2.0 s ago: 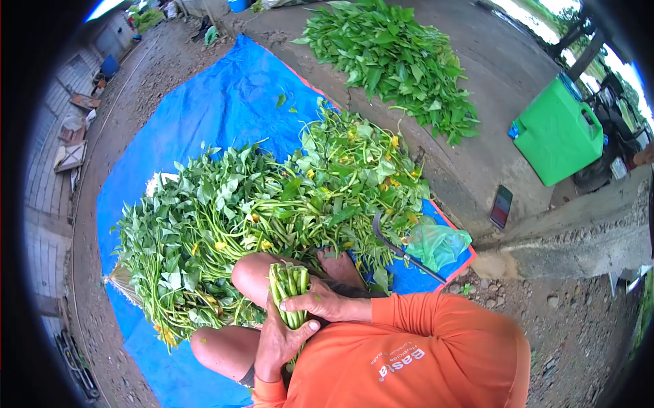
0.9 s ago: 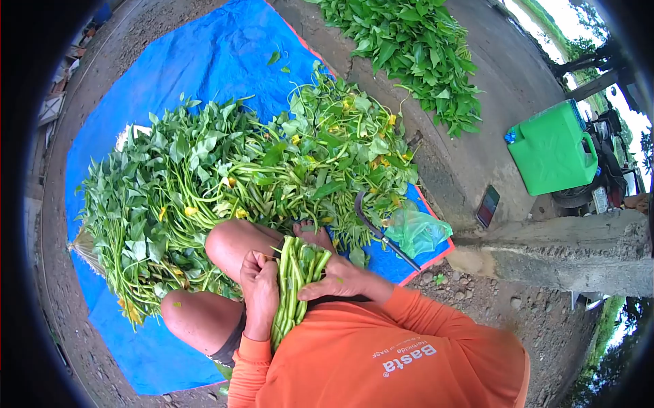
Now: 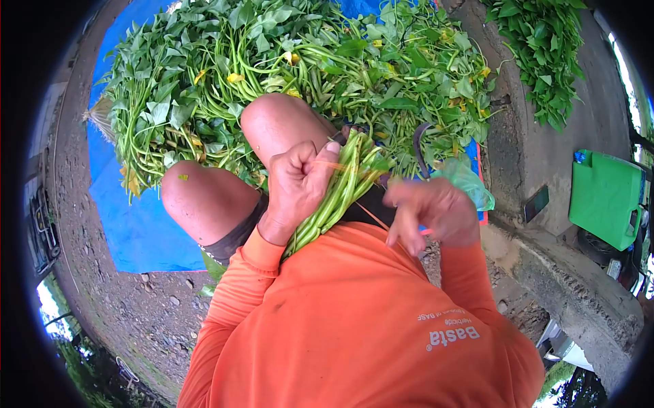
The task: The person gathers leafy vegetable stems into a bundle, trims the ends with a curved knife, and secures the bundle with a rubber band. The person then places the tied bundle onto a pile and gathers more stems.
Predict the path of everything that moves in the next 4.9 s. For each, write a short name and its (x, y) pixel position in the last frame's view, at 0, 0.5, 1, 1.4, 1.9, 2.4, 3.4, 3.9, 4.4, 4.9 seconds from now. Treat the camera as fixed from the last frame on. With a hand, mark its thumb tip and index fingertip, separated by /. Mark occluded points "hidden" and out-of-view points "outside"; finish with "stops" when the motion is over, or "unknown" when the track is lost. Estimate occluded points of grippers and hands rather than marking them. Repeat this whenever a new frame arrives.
bundle of leafy green stems: (339, 192) (306, 176) (329, 226) (317, 189) (317, 182) (318, 180) (242, 220) (174, 220) (173, 224) (177, 259)
orange rubber band: (353, 175) (325, 191) (322, 222) (317, 188) (317, 182) (318, 180) (245, 193) (160, 192) (162, 192) (165, 218)
left hand: (325, 155)/(311, 172) (269, 157)/(284, 148) (293, 167)/(317, 171) (318, 229)/(293, 191) (320, 225)/(286, 191) (317, 221)/(285, 188) (199, 225)/(252, 175) (175, 236)/(187, 177) (178, 237)/(168, 172) (197, 273)/(190, 226)
right hand: (427, 235)/(387, 180) (376, 195)/(383, 190) (356, 132)/(320, 169) (378, 124)/(369, 108) (337, 144)/(334, 128) (359, 155)/(364, 146) (226, 155)/(222, 141) (213, 203)/(218, 178) (184, 226)/(203, 225) (181, 231)/(173, 217)

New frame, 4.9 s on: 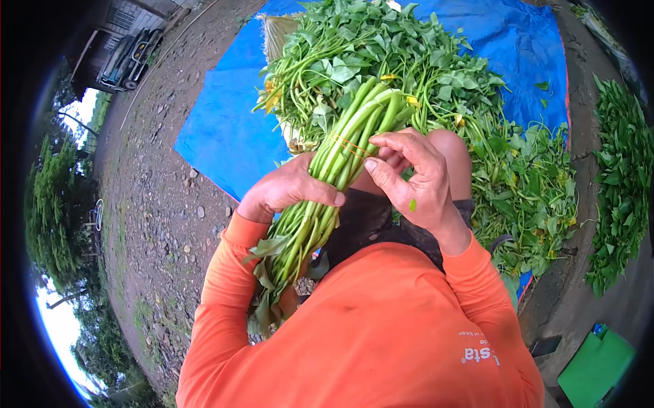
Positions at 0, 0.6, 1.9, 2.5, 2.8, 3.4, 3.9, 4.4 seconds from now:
bundle of leafy green stems: (325, 178) (382, 184) (389, 184) (363, 66) (383, 72) (420, 47) (566, 84) (567, 197)
orange rubber band: (349, 145) (387, 176) (406, 192) outside (389, 6) outside hidden (638, 194)
left hand: (341, 201)/(354, 168) (398, 197)/(407, 167) (391, 215)/(417, 195) (337, 16)/outside (368, 26)/(429, 8) (461, 1)/outside unknown
right hand: (368, 164)/(372, 150) (402, 198)/(405, 196) (428, 135)/(429, 108) outside outside (484, 90)/(505, 2) (585, 254)/(620, 134) (564, 279)/(602, 245)

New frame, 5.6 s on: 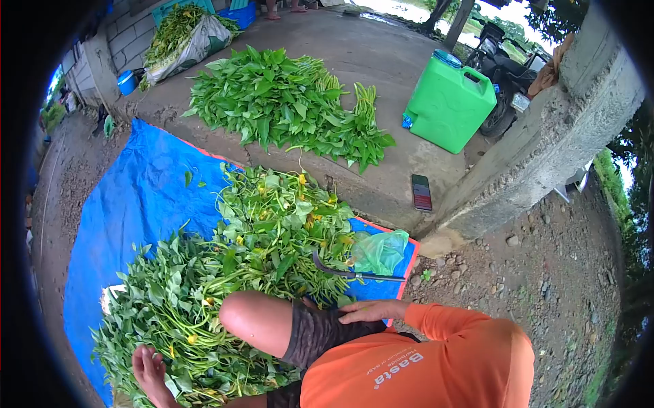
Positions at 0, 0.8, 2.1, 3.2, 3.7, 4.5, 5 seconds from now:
left hand: (141, 349)/(142, 348) (200, 344)/(193, 338) (208, 354)/(202, 349) outside outside unknown
right hand: (342, 324)/(339, 308) (317, 337)/(312, 300) (221, 311)/(204, 271) (405, 244)/(411, 248) outside outside outside

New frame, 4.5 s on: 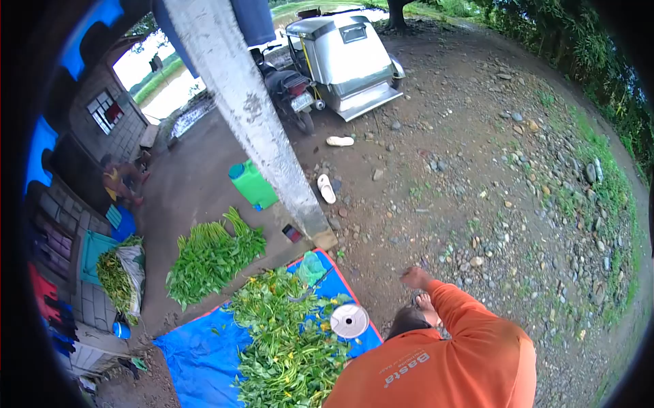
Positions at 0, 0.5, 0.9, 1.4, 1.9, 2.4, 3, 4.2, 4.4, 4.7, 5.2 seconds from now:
left hand: (336, 365)/(337, 365) (410, 310)/(407, 314) (415, 313)/(411, 317) (426, 348)/(423, 348) (390, 397)/(392, 396) outside (319, 391)/(328, 394) (269, 323)/(268, 314) (283, 311)/(279, 303) (293, 311)/(287, 303) outside
right hand: (405, 283)/(404, 280) (481, 276)/(482, 274) (475, 283)/(479, 285) (426, 257)/(433, 260) (413, 313)/(415, 312) (321, 356)/(317, 348) (286, 337)/(286, 330) (278, 354)/(274, 353) (279, 352)/(275, 351) (281, 348)/(278, 348) (279, 347)/(276, 346)

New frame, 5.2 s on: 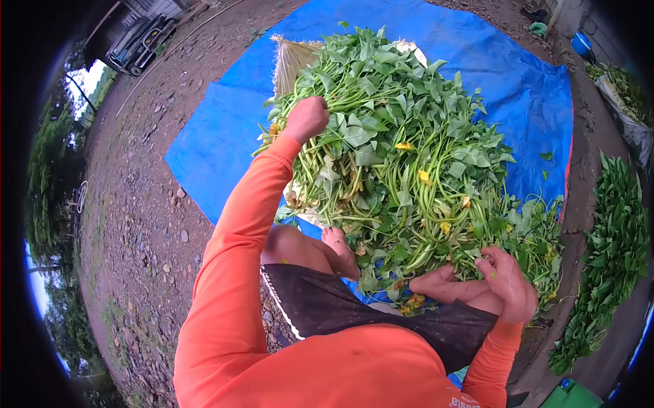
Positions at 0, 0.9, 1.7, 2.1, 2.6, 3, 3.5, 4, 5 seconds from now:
few loose leafy green stems: (335, 103) (339, 103) (345, 82) (363, 109) (419, 218) (427, 219) (419, 216) (435, 227) (398, 209)
left hand: (324, 111)/(324, 111) (325, 109)/(319, 104) (329, 80)/(326, 92) (340, 112)/(346, 123) (413, 223)/(418, 222) (419, 232)/(422, 231) (412, 227)/(417, 229) (425, 242)/(426, 241) (395, 214)/(397, 217)
right hand: (481, 262)/(486, 252) (472, 263)/(478, 251) (480, 262)/(485, 250) (476, 263)/(481, 252) (441, 222)/(436, 224) (437, 205)/(435, 200) (419, 217)/(426, 201) (445, 217)/(447, 205) (398, 260)/(397, 255)

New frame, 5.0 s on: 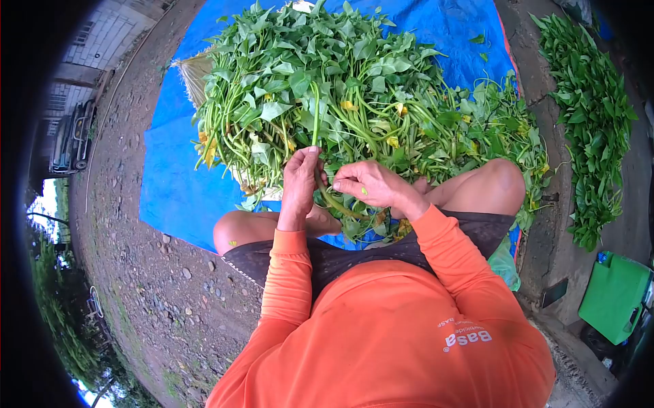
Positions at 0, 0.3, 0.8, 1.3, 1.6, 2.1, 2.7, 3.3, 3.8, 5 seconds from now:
few loose leafy green stems: (316, 143) (281, 133) (166, 130) (278, 116) (325, 119) (337, 135) (277, 125) (257, 122) (221, 117) (184, 124)
left hand: (315, 148)/(321, 151) (283, 135)/(293, 140) (161, 138)/(179, 141) (284, 127)/(291, 138) (329, 142)/(335, 133) (346, 143)/(355, 144) (267, 120)/(279, 134) (251, 107)/(259, 118) (209, 99)/(218, 106) (174, 110)/(182, 117)
right hand: (337, 189)/(338, 185) (397, 142)/(397, 140) (364, 130)/(371, 130) (383, 112)/(381, 111) (374, 116)/(375, 107) (345, 133)/(342, 130) (331, 152)/(328, 140) (342, 158)/(339, 156) (338, 180)/(345, 183) (409, 96)/(411, 85)

